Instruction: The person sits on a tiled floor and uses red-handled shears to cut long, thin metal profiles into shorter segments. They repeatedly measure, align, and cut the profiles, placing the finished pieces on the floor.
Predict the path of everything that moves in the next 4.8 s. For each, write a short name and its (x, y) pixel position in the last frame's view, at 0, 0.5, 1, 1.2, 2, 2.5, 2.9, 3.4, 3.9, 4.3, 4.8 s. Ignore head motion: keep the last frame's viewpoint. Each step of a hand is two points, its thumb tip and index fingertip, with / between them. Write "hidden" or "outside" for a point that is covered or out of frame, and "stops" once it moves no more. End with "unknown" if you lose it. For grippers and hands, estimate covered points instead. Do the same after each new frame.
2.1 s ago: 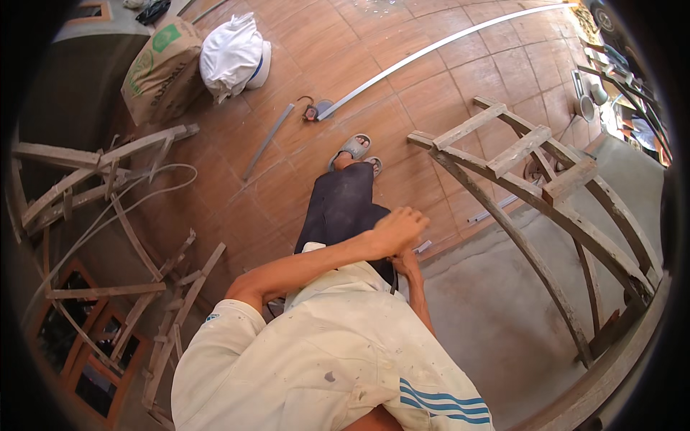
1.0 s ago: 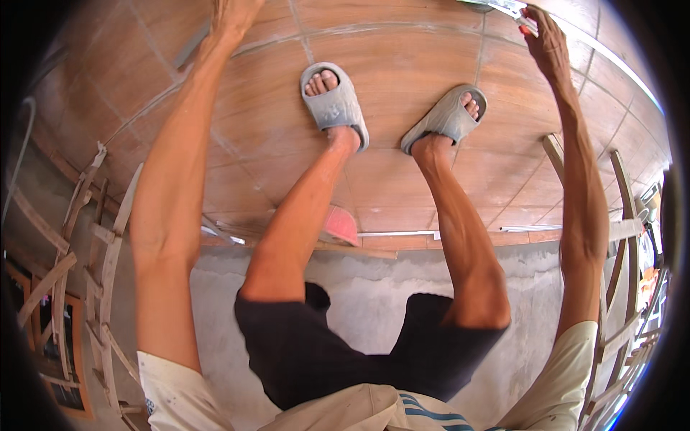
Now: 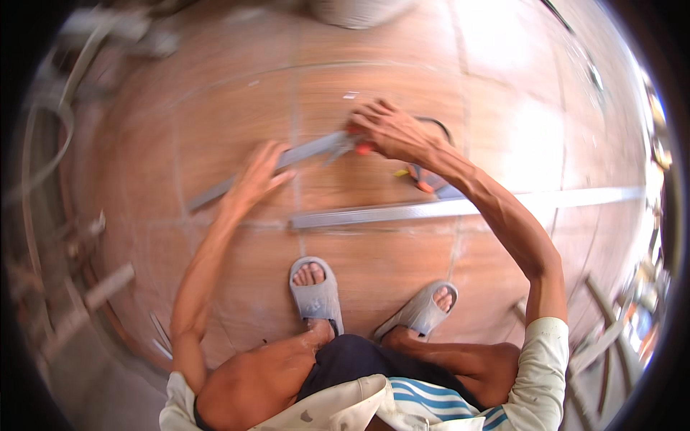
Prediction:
red-handled shears: (350, 145) (483, 189) (491, 207) (471, 207) (472, 204) (475, 202) (476, 202) (473, 201) (474, 200) (464, 201) (471, 206)
long metal profile: (507, 203) (507, 203) (507, 203) (402, 242) (433, 218) (438, 217) (431, 211) (429, 212) (427, 210) (426, 212) (424, 215)
short metal profile: (287, 158) (327, 185) (372, 197) (348, 202) (344, 200) (345, 198) (343, 197) (341, 196) (339, 197) (328, 211) (328, 216)
left hand: (293, 172)/(290, 149) (364, 227)/(378, 209) (290, 231)/(279, 218) (246, 227)/(234, 220) (246, 212)/(246, 215) (264, 231)/(244, 215) (254, 219)/(242, 209) (254, 225)/(238, 211) (257, 230)/(240, 215) (249, 217)/(240, 207) (239, 224)/(242, 220)
right hand: (358, 148)/(352, 128) (488, 194)/(484, 169) (497, 211)/(490, 192) (479, 209)/(468, 191) (470, 210)/(466, 189) (469, 211)/(466, 186) (472, 209)/(470, 185) (468, 208)/(467, 185) (468, 206)/(466, 183) (468, 204)/(460, 184) (465, 211)/(461, 191)

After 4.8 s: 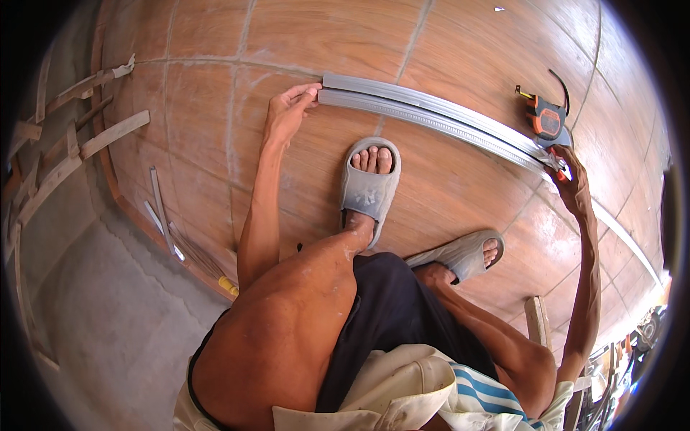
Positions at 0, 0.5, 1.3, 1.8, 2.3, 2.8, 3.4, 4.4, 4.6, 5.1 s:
red-handled shears: (557, 166) (569, 168) (587, 158) (584, 162) (582, 160) (585, 167) (555, 118) (564, 226) (551, 223) (550, 219)
long metal profile: (512, 154) (529, 163) (533, 158) (527, 155) (530, 155) (528, 157) (521, 165) (551, 173) (551, 173) (541, 169)
short metal profile: (440, 105) (451, 110) (452, 106) (451, 104) (450, 101) (450, 110) (431, 114) (463, 112) (461, 111) (456, 108)
orange and black tape measure: (548, 119) (548, 119) (548, 119) (548, 119) (548, 119) (548, 119) (539, 116) (573, 107) stops
left hand: (318, 88)/(319, 87) (327, 91)/(323, 84) (321, 78)/(316, 71) (326, 82)/(320, 68) (321, 85)/(318, 71) (328, 87)/(326, 79) (315, 86)/(316, 84) (312, 74)/(308, 72) (311, 73)/(306, 70) (292, 72)/(288, 72)
right hand: (550, 169)/(553, 148) (566, 169)/(565, 152) (575, 169)/(580, 165) (581, 171)/(580, 166) (578, 172)/(579, 162) (580, 175)/(580, 168) (534, 135)/(557, 102) (558, 223)/(550, 225) (547, 222)/(537, 228) (546, 220)/(538, 235)

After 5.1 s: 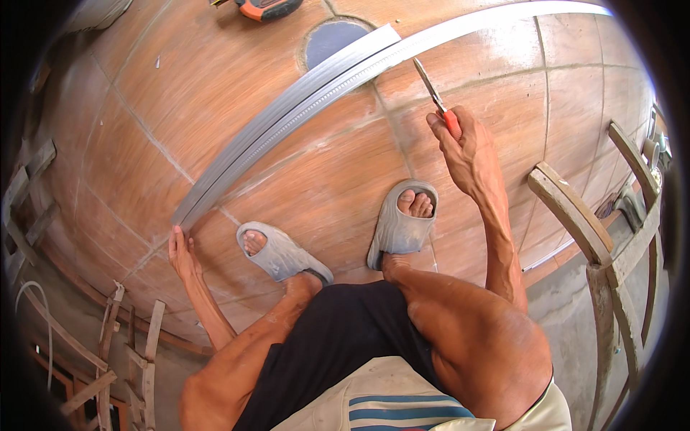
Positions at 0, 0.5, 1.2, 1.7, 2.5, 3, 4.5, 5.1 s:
red-handled shears: (440, 105) (435, 102) (435, 103) (437, 102) (449, 111) (448, 104) (445, 108) (437, 57)
long metal profile: (394, 55) (390, 63) (391, 65) (393, 66) (400, 58) (400, 58) (405, 57) (342, 94)
short metal profile: (275, 111) (276, 115) (280, 117) (282, 118) (286, 111) (381, 46) (255, 126) (266, 130)
left hand: (175, 229)/(177, 225) (173, 234)/(175, 230) (173, 236)/(176, 232) (174, 238)/(175, 233) (163, 214)/(151, 215) (386, 90)/(369, 30) (383, 61)/(378, 14) (396, 76)/(391, 51)
right hand: (431, 116)/(448, 133) (429, 115)/(449, 135) (430, 114)/(448, 138) (430, 113)/(456, 139) (438, 121)/(451, 133) (438, 116)/(452, 128) (435, 121)/(446, 126) (418, 72)/(418, 40)

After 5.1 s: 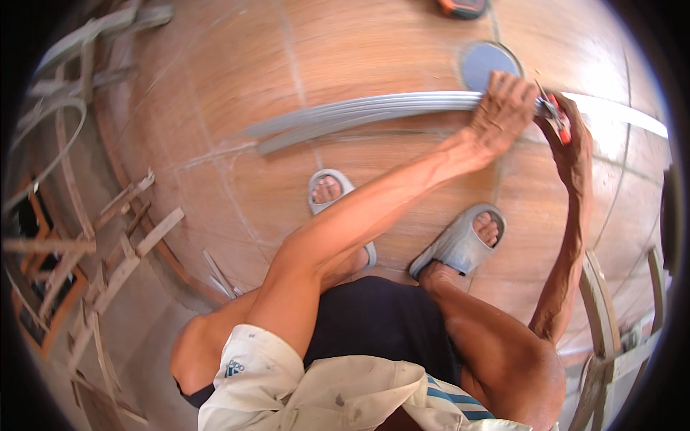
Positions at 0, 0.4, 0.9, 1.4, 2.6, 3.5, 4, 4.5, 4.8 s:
red-handled shears: (552, 111) (550, 119) (536, 112) (534, 109) (530, 106) (530, 104) (562, 133) (527, 146) (526, 139)
long metal profile: (469, 105) (504, 106) (493, 109) (483, 104) (497, 98) (501, 96) (554, 97) (533, 91) (530, 88)
short metal profile: (383, 103) (388, 98) (375, 117) (368, 115) (372, 103) (475, 93) (400, 102) (463, 91) (459, 89)
left hand: (517, 111)/(521, 90) (265, 103)/(260, 97) (252, 149)/(253, 148) (252, 151)/(251, 144) (260, 147)/(251, 128) (455, 113)/(463, 71) (469, 102)/(483, 82) (463, 101)/(475, 78) (459, 100)/(471, 76)
right hand: (534, 115)/(544, 91) (544, 121)/(544, 94) (536, 112)/(535, 93) (538, 115)/(535, 92) (530, 109)/(528, 84) (536, 108)/(534, 86) (552, 137)/(561, 124) (528, 163)/(528, 171) (527, 159)/(526, 165)

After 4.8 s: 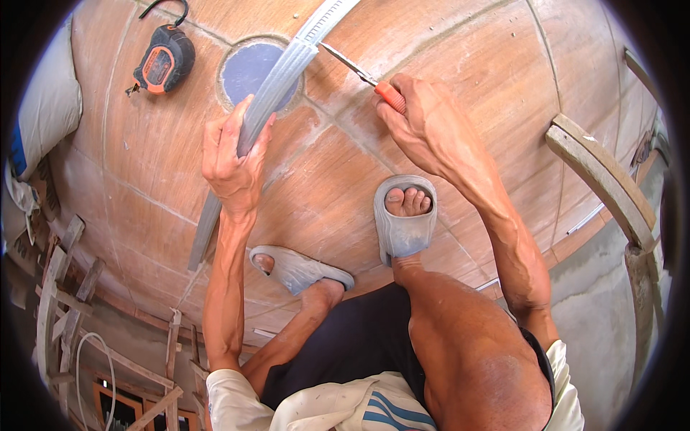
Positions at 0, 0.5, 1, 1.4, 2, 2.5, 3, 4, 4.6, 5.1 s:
red-handled shears: (369, 80) (369, 80) (375, 92) (391, 84) (404, 121) (402, 137) (405, 137) (373, 139) (371, 140) (376, 145)
long metal profile: (318, 27) (321, 28) (313, 23) (289, 56) (318, 79) (325, 97) (340, 100) (298, 115) stops
short metal profile: (257, 114) (258, 121) (237, 124) (169, 193) (170, 224) stops
left hand: (269, 120)/(248, 97) (270, 120)/(252, 97) (262, 114)/(236, 93) (278, 93)/(235, 70) (363, 115)/(295, 82) (387, 142)/(302, 92) (384, 149)/(320, 97) (346, 139)/(281, 123) (347, 134)/(281, 126) (341, 133)/(277, 120)
right hand: (385, 103)/(398, 104) (379, 100)/(400, 105) (376, 106)/(397, 115) (381, 105)/(400, 108) (395, 145)/(424, 156) (396, 158)/(426, 171) (395, 158)/(420, 168) (374, 171)/(403, 171) (367, 170)/(395, 173) (378, 169)/(397, 167)

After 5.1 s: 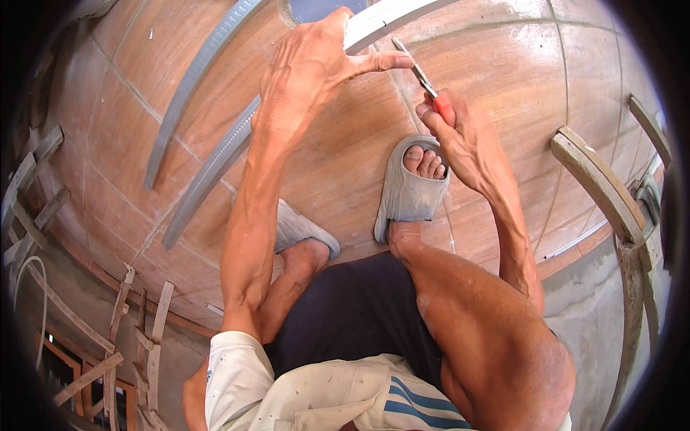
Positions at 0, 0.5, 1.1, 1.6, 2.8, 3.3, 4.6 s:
long metal profile: (370, 27) (372, 29) (372, 28) (370, 27) (355, 29) (359, 35) (350, 36)
left hand: (401, 58)/(335, 36) (405, 60)/(338, 37) (403, 60)/(336, 35) (389, 60)/(346, 44) (405, 58)/(352, 41) (402, 69)/(349, 54) (405, 60)/(366, 55)
right hand: (425, 102)/(435, 114) (418, 103)/(430, 121) (414, 100)/(428, 118) (408, 102)/(420, 112) (410, 100)/(425, 121) (412, 104)/(425, 119) (415, 114)/(416, 110)

